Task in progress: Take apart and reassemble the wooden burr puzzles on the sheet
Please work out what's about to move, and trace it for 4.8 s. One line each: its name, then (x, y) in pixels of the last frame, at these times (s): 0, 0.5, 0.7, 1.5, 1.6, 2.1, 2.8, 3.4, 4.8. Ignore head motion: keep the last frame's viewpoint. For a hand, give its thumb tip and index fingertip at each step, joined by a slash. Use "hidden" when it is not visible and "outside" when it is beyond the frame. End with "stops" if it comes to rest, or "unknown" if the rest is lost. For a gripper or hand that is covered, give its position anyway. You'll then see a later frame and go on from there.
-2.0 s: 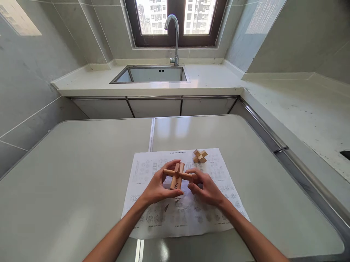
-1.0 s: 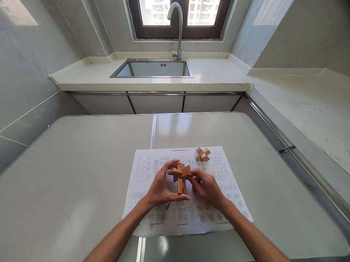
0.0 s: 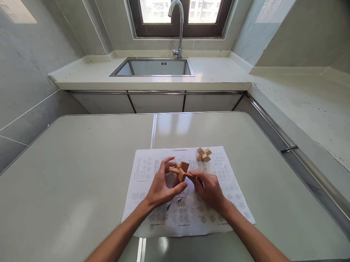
flat wooden slat with side notch: (175, 170) (157, 155) (152, 154) (151, 160) (151, 160) (149, 159) stops
flat wooden slat with closed slot: (187, 174) (186, 169) (185, 168) (184, 169) (184, 169) (184, 170) (185, 168) (189, 164) (189, 163)
left hand: (186, 184)/(176, 158) (165, 162)/(153, 145) (159, 160)/(148, 145) (156, 166)/(152, 147) (158, 165)/(153, 147) (156, 163)/(160, 155) (186, 183)/(178, 192) stops
right hand: (191, 177)/(188, 176) (195, 174)/(191, 173) (194, 174)/(192, 173) (194, 174)/(191, 174) (194, 174)/(191, 174) (194, 175)/(191, 174) (194, 174)/(193, 173) (196, 171)/(195, 171) (197, 170)/(196, 171)

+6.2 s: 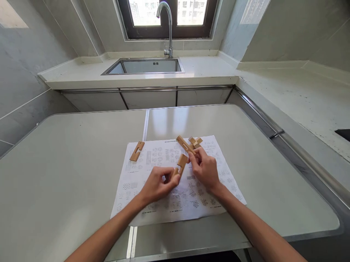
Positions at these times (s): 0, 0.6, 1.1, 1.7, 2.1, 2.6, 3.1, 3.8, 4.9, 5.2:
flat wooden slat with side notch: (181, 164) (166, 152) (169, 152) (175, 157) (173, 156) (176, 156) (173, 156) (170, 155) (141, 144) (136, 148)
flat wooden slat with closed slot: (186, 146) (186, 144) (177, 158) (177, 166) (175, 167) (175, 165) (171, 157) (170, 163) (144, 150) (139, 153)
left hand: (180, 176)/(168, 185) (165, 158)/(156, 170) (162, 156)/(155, 168) (168, 164)/(162, 171) (167, 163)/(160, 169) (176, 169)/(175, 160) (168, 163)/(167, 159) (172, 165)/(169, 159) (145, 152)/(141, 142) (151, 153)/(147, 142)
right hand: (189, 154)/(191, 159) (194, 148)/(194, 157) (187, 155)/(185, 158) (185, 157)/(184, 161) (182, 157)/(183, 159) (181, 157)/(182, 158) (181, 157)/(183, 155) (179, 161)/(178, 158) (181, 161)/(179, 159) (184, 158)/(183, 156)

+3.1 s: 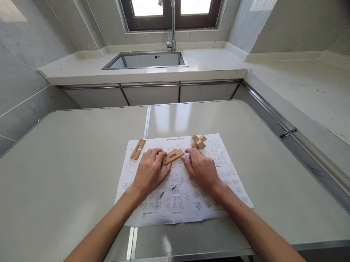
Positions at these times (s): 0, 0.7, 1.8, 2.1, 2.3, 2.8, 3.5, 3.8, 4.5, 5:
flat wooden slat with side notch: (175, 155) (171, 154) (141, 143) (136, 147) stops
flat wooden slat with closed slot: (173, 156) (171, 163) (144, 148) (139, 152) stops
short pale notched wooden block: (199, 142) (199, 142) (199, 142) (199, 142) (199, 142) (196, 143) (175, 162) (174, 164) (172, 165) (175, 169)
short pale notched wooden block: (200, 141) (200, 141) (200, 141) (200, 141) (200, 141) (198, 143) (176, 160) (175, 163) (175, 160) (178, 165)
short pale wooden block with thin neck: (198, 140) (198, 140) (198, 140) (198, 140) (198, 140) (195, 140) (172, 161) (170, 162) (169, 160) (173, 162)
left hand: (169, 162)/(168, 158) (173, 165)/(170, 158) (145, 150)/(141, 140) (151, 151)/(148, 140) (161, 158)/(163, 149) (170, 168)/(175, 164) (178, 174)/(175, 150) (179, 176)/(174, 156) (180, 171)/(171, 160) (182, 178)/(174, 158)
right hand: (183, 156)/(185, 153) (181, 161)/(180, 157) (183, 161)/(181, 158) (186, 158)/(185, 155) (192, 152)/(195, 149) (195, 147)/(196, 141) (184, 159)/(185, 164) (181, 165)/(178, 162) (178, 166)/(177, 159) (185, 160)/(176, 154)

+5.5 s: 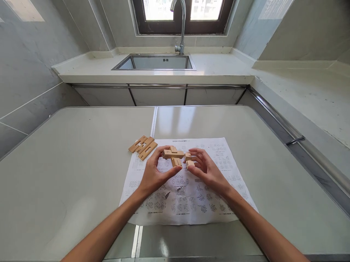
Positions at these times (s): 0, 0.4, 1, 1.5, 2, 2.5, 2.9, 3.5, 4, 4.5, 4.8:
short pale notched wooden block: (176, 160) (178, 162) (179, 163) (183, 168) (177, 162) (178, 163) (178, 163) (179, 162) (176, 165) (173, 168) (172, 168)
short pale notched wooden block: (189, 161) (187, 164) (186, 165) (188, 165) (188, 165) (188, 165) (188, 165) (188, 165) (181, 162) (178, 164) (177, 163)
short pale wooden block with thin neck: (173, 154) (179, 156) (179, 157) (183, 160) (197, 147) (200, 155) (199, 167) (193, 163) (182, 156) (179, 158) (178, 156)
left hand: (181, 166)/(173, 149) (183, 168)/(176, 151) (185, 170)/(178, 151) (189, 176)/(184, 155) (182, 172)/(178, 152) (182, 174)/(181, 154) (180, 175)/(180, 154) (180, 173)/(182, 153) (180, 174)/(183, 152) (179, 168)/(183, 154) (181, 169)/(180, 151)
right hand: (188, 166)/(189, 151) (184, 169)/(188, 152) (185, 169)/(185, 154) (190, 163)/(186, 161) (203, 150)/(201, 151) (208, 149)/(208, 158) (202, 152)/(206, 165) (197, 152)/(197, 158) (189, 160)/(185, 157) (187, 164)/(182, 158) (189, 165)/(183, 155)

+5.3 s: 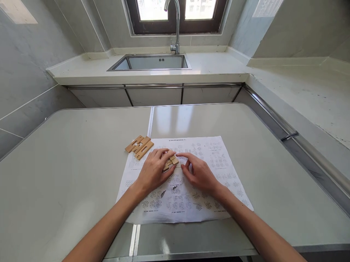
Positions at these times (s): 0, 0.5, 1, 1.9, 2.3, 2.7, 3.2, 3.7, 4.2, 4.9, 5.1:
short pale notched wooden block: (168, 167) hidden hidden (134, 164) stops
short pale notched wooden block: (172, 162) (159, 159) (156, 158) (151, 156) (151, 156) (146, 162) (140, 169) (140, 164) stops
short pale wooden block with thin neck: (173, 157) (162, 154) (158, 153) (158, 153) (158, 153) (153, 158) (144, 165) (142, 157) stops
left hand: (174, 164)/(176, 153) (163, 157)/(164, 149) (165, 159)/(167, 150) (170, 180)/(166, 188) (170, 175)/(169, 183) (162, 156)/(162, 154) (146, 167)/(148, 162) (124, 141)/(120, 141) (125, 144)/(114, 153) stops
right hand: (184, 166)/(177, 156) (185, 165)/(179, 158) (185, 164)/(179, 158) (188, 164)/(183, 166) stops

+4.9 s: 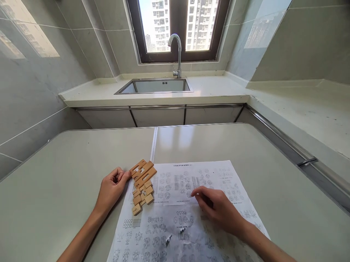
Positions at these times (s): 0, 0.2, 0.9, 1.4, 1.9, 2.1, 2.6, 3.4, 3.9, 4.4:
flat wooden slat with side notch: (138, 167) (138, 167) (138, 167) (138, 167) (138, 167) (138, 167) (139, 164) (139, 161) (144, 155) (165, 158)
flat wooden slat with side notch: (144, 170) (144, 170) (144, 170) (144, 170) (144, 170) (144, 170) (144, 170) (147, 166) (152, 160) (172, 165)
flat wooden slat with closed slot: (146, 177) (146, 177) (146, 177) (146, 177) (146, 177) (146, 177) (146, 177) (149, 173) (154, 168) (175, 175)
left hand: (131, 171)/(117, 183) (131, 171)/(117, 183) (131, 171)/(118, 183) (131, 170)/(118, 182) (131, 170)/(119, 182) (131, 170)/(120, 181) (140, 175)/(134, 172) (146, 173)/(138, 174) (152, 167)/(144, 167) (172, 174)/(163, 173)

